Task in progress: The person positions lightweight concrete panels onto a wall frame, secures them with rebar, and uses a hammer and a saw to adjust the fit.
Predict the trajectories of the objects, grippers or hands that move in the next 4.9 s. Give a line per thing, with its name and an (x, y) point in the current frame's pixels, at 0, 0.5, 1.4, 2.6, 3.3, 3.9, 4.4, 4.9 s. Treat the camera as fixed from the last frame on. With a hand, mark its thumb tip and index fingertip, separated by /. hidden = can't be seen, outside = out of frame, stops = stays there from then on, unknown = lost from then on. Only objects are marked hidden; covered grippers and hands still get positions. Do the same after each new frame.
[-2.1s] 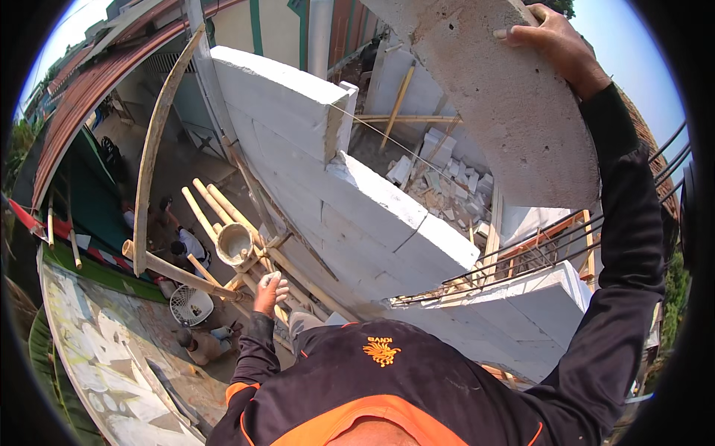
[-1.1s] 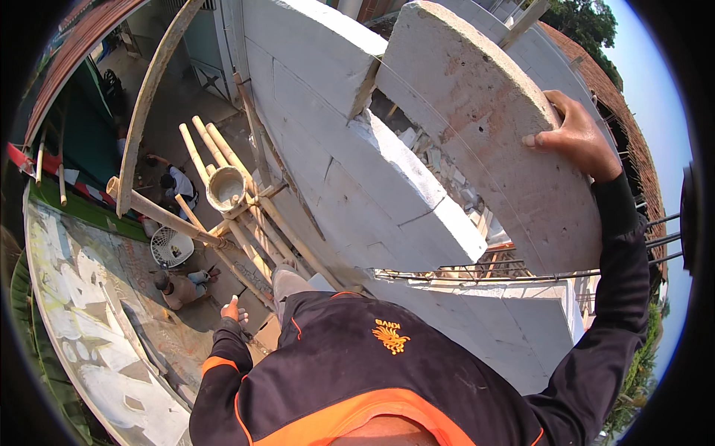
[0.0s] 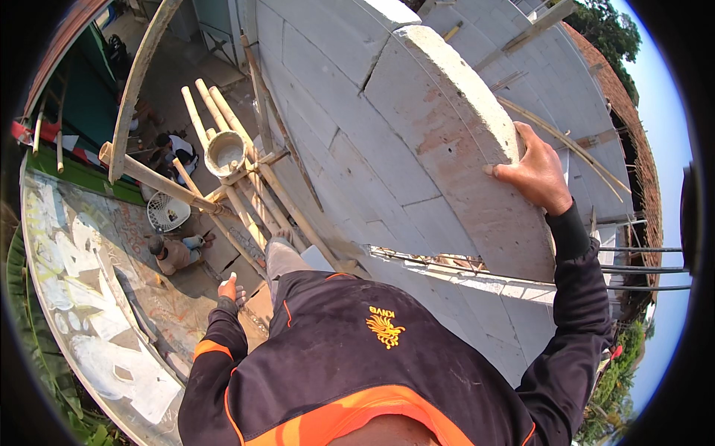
lightweight concrete block: (460, 151) (450, 142) (450, 161) stops
left hand: (233, 273)/(233, 280) (232, 269)/(233, 276) (266, 184)/(263, 177) (488, 202)/(539, 196) (501, 285)/(546, 248) (370, 257)/(369, 234) (396, 167)/(381, 148) (368, 59)/(395, 18)
right hand: (497, 171)/(514, 128) (489, 170)/(509, 130) (522, 152)/(550, 121) (554, 370)/(557, 367) (364, 352)/(360, 356) (559, 395)/(558, 400) unknown

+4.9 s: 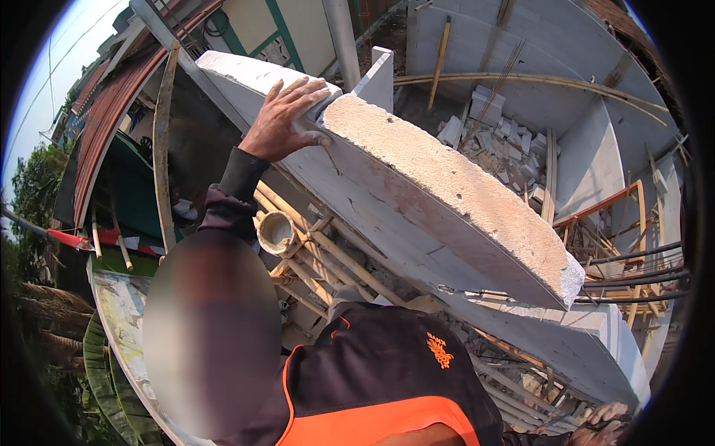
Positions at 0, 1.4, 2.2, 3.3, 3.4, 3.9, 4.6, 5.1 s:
lightweight concrete block: (447, 198) (447, 198) (458, 208) (445, 198) (444, 196) (436, 191) (435, 191) (459, 218)
claw hammer with green handle: hidden (466, 148) (527, 366) (441, 268) (443, 269) (445, 271) (443, 269) (510, 365)
left hand: (323, 144)/(325, 93) (330, 138)/(334, 97) (418, 204)/(478, 176) (515, 220)/(487, 208) (515, 221)/(486, 210) (519, 222)/(488, 211) (523, 220)/(491, 206) (468, 229)/(470, 175)

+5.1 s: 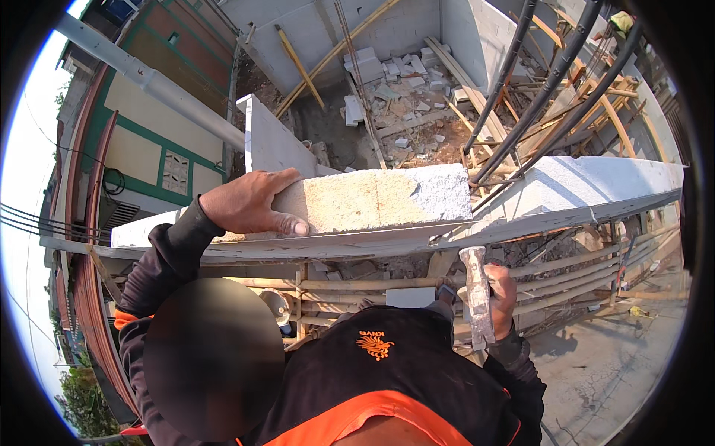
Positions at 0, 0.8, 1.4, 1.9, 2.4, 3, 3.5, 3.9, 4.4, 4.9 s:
lightweight concrete block: (346, 206) (322, 214) (291, 224) (281, 227) (267, 234) (323, 203) (366, 213) (378, 221) (363, 227) (362, 228)
claw hammer with green handle: (478, 299) (430, 213) (425, 168) (338, 129) (238, 72) (289, 224) (580, 222) (510, 208) (485, 174) (473, 181)
left hand: (304, 238)/(297, 183) (308, 233)/(303, 177) (248, 216)/(236, 190) (215, 216)/(206, 195) (217, 219)/(205, 195) (206, 226)/(197, 201) (353, 249)/(344, 154) (380, 232)/(388, 155) (381, 226)/(390, 158) (378, 225)/(387, 159)
right hand: (459, 287)/(478, 274) (473, 272)/(461, 218) (486, 240)/(484, 183) (403, 232)/(398, 162) (310, 203)/(307, 151) (357, 272)/(341, 229) (559, 271)/(559, 241) (527, 259)/(547, 240) (515, 233)/(521, 192) (517, 234)/(518, 197)

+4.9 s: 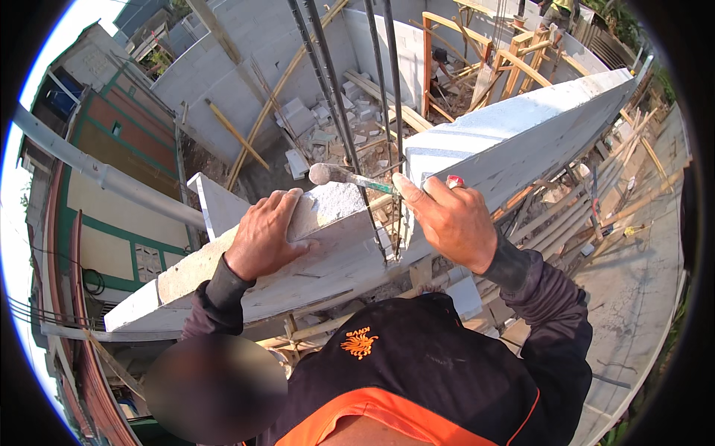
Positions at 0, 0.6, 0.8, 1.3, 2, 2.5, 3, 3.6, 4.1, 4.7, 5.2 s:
lightweight concrete block: (285, 245) (283, 243) (283, 246) (284, 249) (262, 249) (261, 242) stops
claw hammer with green handle: (360, 181) (421, 154) (455, 71) (428, 65) (438, 65) (437, 67) (442, 64) (444, 61) (454, 69) (454, 73) (452, 76)
left hand: (308, 245)/(297, 191) (307, 246)/(296, 191) (311, 244)/(296, 191) (315, 242)/(295, 191) (360, 220)/(329, 146) (355, 215)/(337, 153) (359, 217)/(339, 156) stops
right hand: (420, 208)/(400, 177) (421, 191)/(421, 160) (424, 130)/(421, 109) (400, 121)/(392, 102) (404, 116)/(401, 109) (403, 116)/(395, 110) (404, 116)/(397, 105) (403, 115)/(398, 110) (416, 120)/(405, 124) stops

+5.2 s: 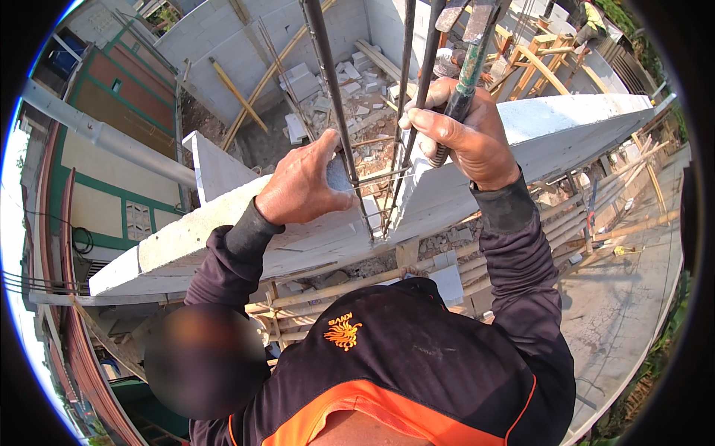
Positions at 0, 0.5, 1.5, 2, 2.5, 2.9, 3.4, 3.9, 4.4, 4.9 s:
lightweight concrete block: (240, 217) (243, 215) (276, 220) (238, 224) (245, 230) (239, 226) (254, 220) (268, 216) stops
claw hammer with green handle: (469, 67) (467, 82) (437, 66) (517, 91) (425, 237) (401, 237) (387, 247) (382, 229) (402, 231) (397, 222)
left hand: (347, 200)/(334, 137) (343, 203)/(338, 141) (299, 222)/(301, 157) (303, 217)/(306, 156) (212, 217)/(202, 208) (214, 220)/(204, 205) (195, 230)/(186, 218) stops
right hand: (420, 114)/(412, 114) (424, 116)/(409, 113) (400, 105)/(392, 93) (467, 126)/(459, 102) (420, 268)/(422, 249) (395, 262)/(396, 238) (391, 265)/(383, 254) (391, 241)/(383, 249) (401, 253)/(398, 244) (396, 245)/(394, 236)

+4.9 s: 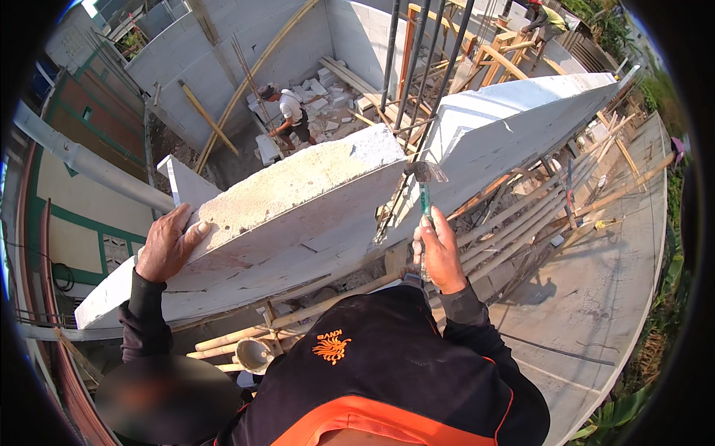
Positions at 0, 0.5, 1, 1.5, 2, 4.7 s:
lightweight concrete block: (296, 203) (293, 201) (295, 203) (278, 210) (253, 221) (409, 124)
claw hammer with green handle: (425, 198) (420, 193) (421, 188) (478, 182) (158, 210) hidden
left hand: (208, 224)/(191, 220) (207, 226)/(192, 220) (207, 226)/(190, 222) (198, 227)/(190, 218) (165, 245)/(165, 235) (370, 119)/(357, 72)
right hand: (428, 220)/(421, 213) (428, 214)/(427, 192) (427, 216)/(425, 195) (486, 230)/(474, 195) (207, 246)/(172, 212) (463, 273)/(467, 278)

